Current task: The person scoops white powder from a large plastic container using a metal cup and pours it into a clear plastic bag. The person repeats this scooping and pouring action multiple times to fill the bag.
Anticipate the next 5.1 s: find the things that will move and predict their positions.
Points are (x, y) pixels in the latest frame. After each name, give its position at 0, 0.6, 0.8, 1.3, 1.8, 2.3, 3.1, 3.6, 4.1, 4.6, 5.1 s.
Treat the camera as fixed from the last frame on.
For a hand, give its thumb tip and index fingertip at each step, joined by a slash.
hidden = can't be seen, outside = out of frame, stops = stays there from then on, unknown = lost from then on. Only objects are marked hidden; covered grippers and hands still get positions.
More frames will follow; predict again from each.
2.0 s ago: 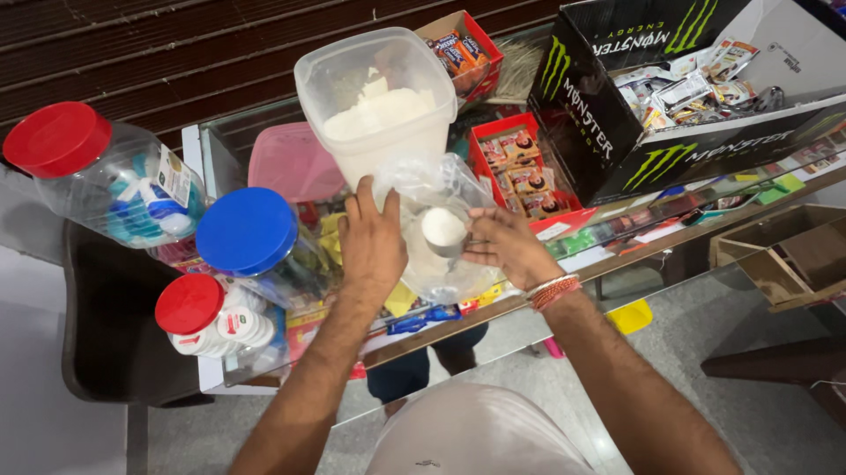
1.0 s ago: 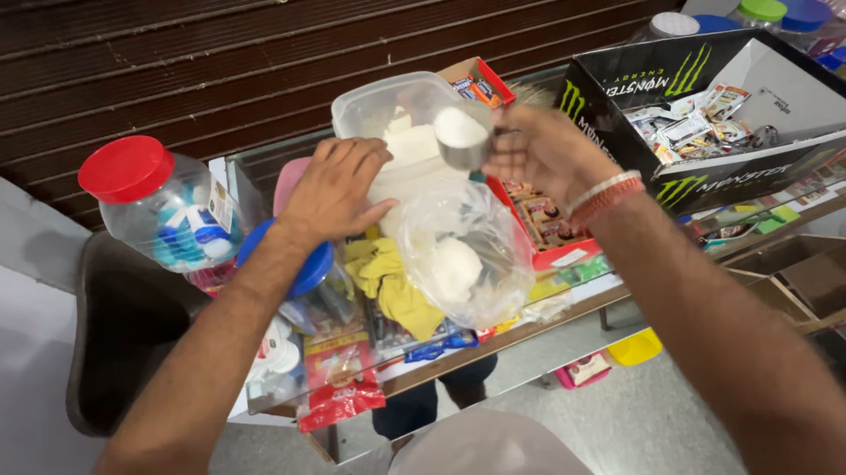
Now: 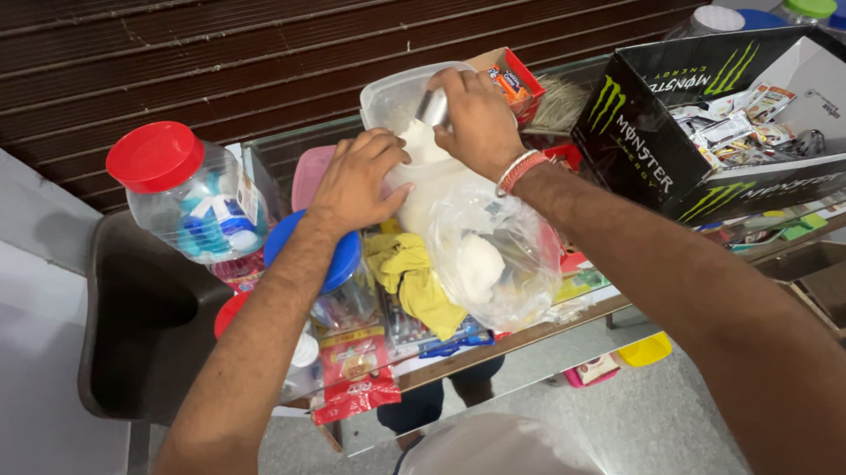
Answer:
small metal cup: (434, 107) (465, 81) (491, 88) (524, 209) (527, 250) (496, 242) (488, 259) (491, 272) (479, 275) (495, 267) (507, 237)
clear plastic bag: (492, 257) (492, 257) (492, 257) (492, 257) (492, 257) (480, 253) (496, 247) (508, 253) (480, 259) stops
large translucent plastic container of white powder: (423, 137) (435, 139) (435, 137) (442, 139) stops
left hand: (406, 193)/(404, 163) (406, 192)/(403, 164) (405, 193)/(403, 164) (409, 195)/(407, 166) (461, 220)/(446, 173) (480, 311)/(475, 311) (464, 287)/(471, 284) (479, 272)/(490, 245) (425, 264)/(426, 263) (427, 266)/(403, 252) (433, 283)/(423, 248)
right hand: (440, 131)/(436, 86) (489, 76)/(505, 66) (526, 79)/(527, 97) (554, 213)/(560, 198) (527, 262)/(548, 231) (501, 256)/(502, 230) (482, 271)/(495, 246) (488, 259)/(488, 256) (511, 270)/(504, 261) (535, 259)/(527, 256) (537, 231)/(534, 225)

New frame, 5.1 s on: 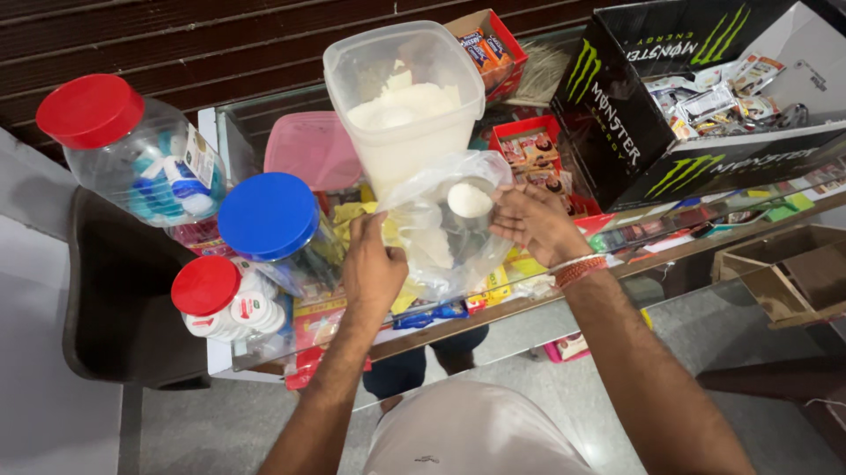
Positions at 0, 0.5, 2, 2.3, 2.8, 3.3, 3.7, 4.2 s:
small metal cup: (471, 203) (460, 128) (405, 113) (403, 116) (383, 85) (381, 109) (408, 30) (432, 4)
large translucent plastic container of white powder: (406, 106) (406, 106) (384, 102) (386, 104) (390, 102) (391, 96) (392, 104) (395, 109)
left hand: (392, 248)/(382, 212) (399, 233)/(392, 211) (364, 144)/(337, 81) (360, 129)/(336, 77) (360, 122)/(335, 69) (356, 115)/(331, 66) (352, 117)/(331, 73) (382, 126)/(377, 103)
right hand: (500, 196)/(498, 191) (504, 116)/(492, 115) (406, 126)/(412, 91) (406, 132)/(411, 95) (394, 105)/(366, 67) (392, 124)/(366, 92) (405, 39)/outside (429, 3)/outside

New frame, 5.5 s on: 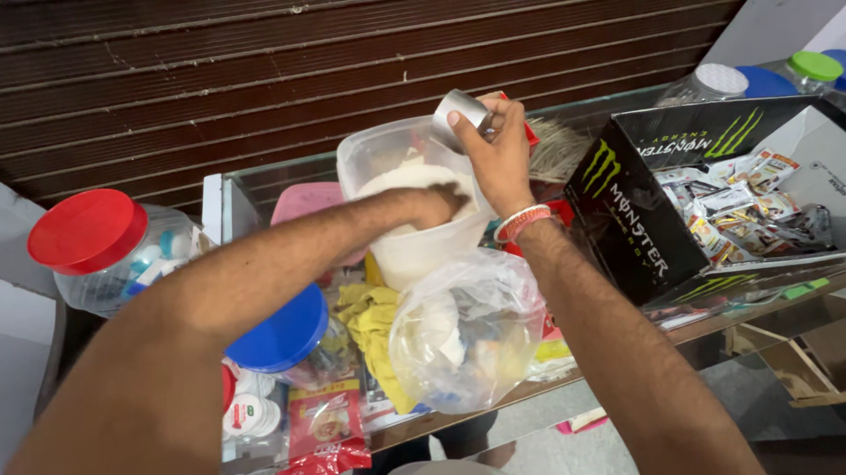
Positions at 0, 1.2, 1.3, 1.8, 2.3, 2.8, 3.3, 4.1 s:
left hand: (451, 226)/(466, 195) (417, 237)/(455, 217) (406, 224)/(432, 201) (453, 236)/(470, 226) (391, 210)/(393, 205) (386, 191)/(386, 184) (445, 203)/(450, 190) (413, 252)/(423, 248)

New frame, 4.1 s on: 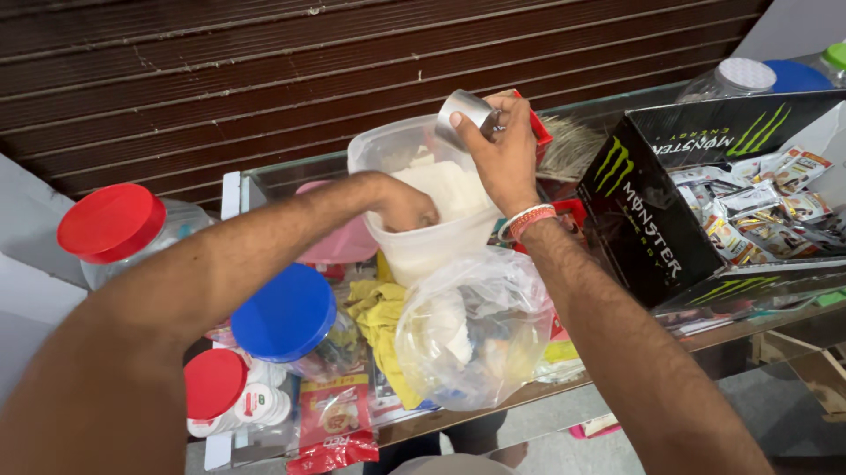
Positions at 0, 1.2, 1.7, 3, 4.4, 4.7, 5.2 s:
small metal cup: (465, 117) (469, 114) (480, 104) (496, 330) (473, 323) (489, 328) (502, 341)
clear plastic bag: (473, 329) (473, 329) (473, 329) (479, 319) (497, 340) (490, 339) (478, 339)
left hand: (420, 249)/(431, 246) (417, 212)/(433, 204) (413, 183)/(407, 178) (468, 356)/(456, 351) (455, 370)/(462, 325) (430, 343)/(440, 344) (465, 351)/(458, 327)
right hand: (457, 119)/(491, 104) (459, 114)/(491, 102) (478, 107)/(505, 96) (498, 362)/(498, 306) (470, 349)/(474, 311) (490, 356)/(498, 304) (499, 373)/(510, 310)

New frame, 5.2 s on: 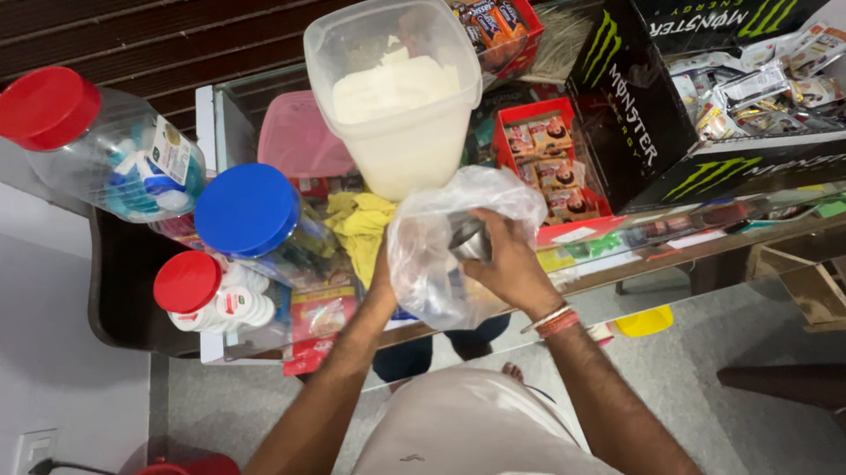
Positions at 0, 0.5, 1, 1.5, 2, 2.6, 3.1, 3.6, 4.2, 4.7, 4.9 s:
small metal cup: (469, 239) (477, 251) (478, 258) hidden hidden hidden (473, 221) (462, 219) hidden hidden hidden
clear plastic bag: (456, 245) (460, 256) (461, 255) (465, 264) (463, 256) (467, 254) (456, 229) (448, 224) (452, 226) (465, 212) (470, 210)
left hand: (436, 251)/(430, 229) (424, 230)/(420, 227) (411, 204)/(405, 198) (417, 215)/(417, 204) (402, 210)/(404, 203) (401, 212)/(398, 203) (407, 260)/(394, 204) (399, 236)/(385, 195) (427, 248)/(436, 242) (424, 199)/(438, 198) (445, 198)/(457, 201)
right hand: (465, 269)/(478, 209) (473, 278)/(491, 229) (468, 280)/(480, 254) (483, 262)/(483, 257) (475, 269)/(480, 235) (473, 254)/(475, 243) (464, 240)/(487, 219) (469, 220)/(456, 196) (462, 224)/(450, 198) (465, 233)/(453, 217) (466, 235)/(451, 207)

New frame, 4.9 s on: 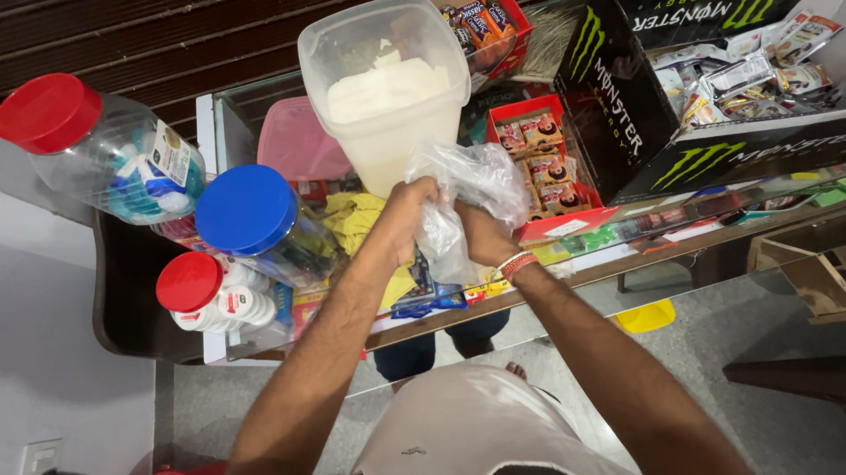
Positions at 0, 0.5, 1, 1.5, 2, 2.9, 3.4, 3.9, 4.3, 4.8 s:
small metal cup: hidden (450, 220) (463, 209) (466, 209) (453, 203) (352, 17) outside (542, 155) (542, 180) (539, 180)
clear plastic bag: (460, 205) (436, 211) (448, 206) (442, 219) (435, 224) (434, 218) (438, 223) (442, 227) (443, 228) (434, 227)
left hand: (435, 192)/(446, 195) (377, 188)/(385, 187) (399, 211)/(413, 155) (412, 235)/(400, 229) (392, 224)/(396, 175) (386, 222)/(381, 180) (391, 221)/(385, 183) (391, 221)/(387, 188) (392, 220)/(390, 188) (362, 203)/(390, 185)
right hand: (458, 230)/(442, 203) (455, 248)/(448, 205) (464, 237)/(463, 188) (460, 238)/(468, 190) (458, 237)/(449, 181) (388, 27)/(344, 12) (439, 0)/outside (522, 171)/(552, 161) (535, 196)/(550, 199) (463, 193)/(472, 149)

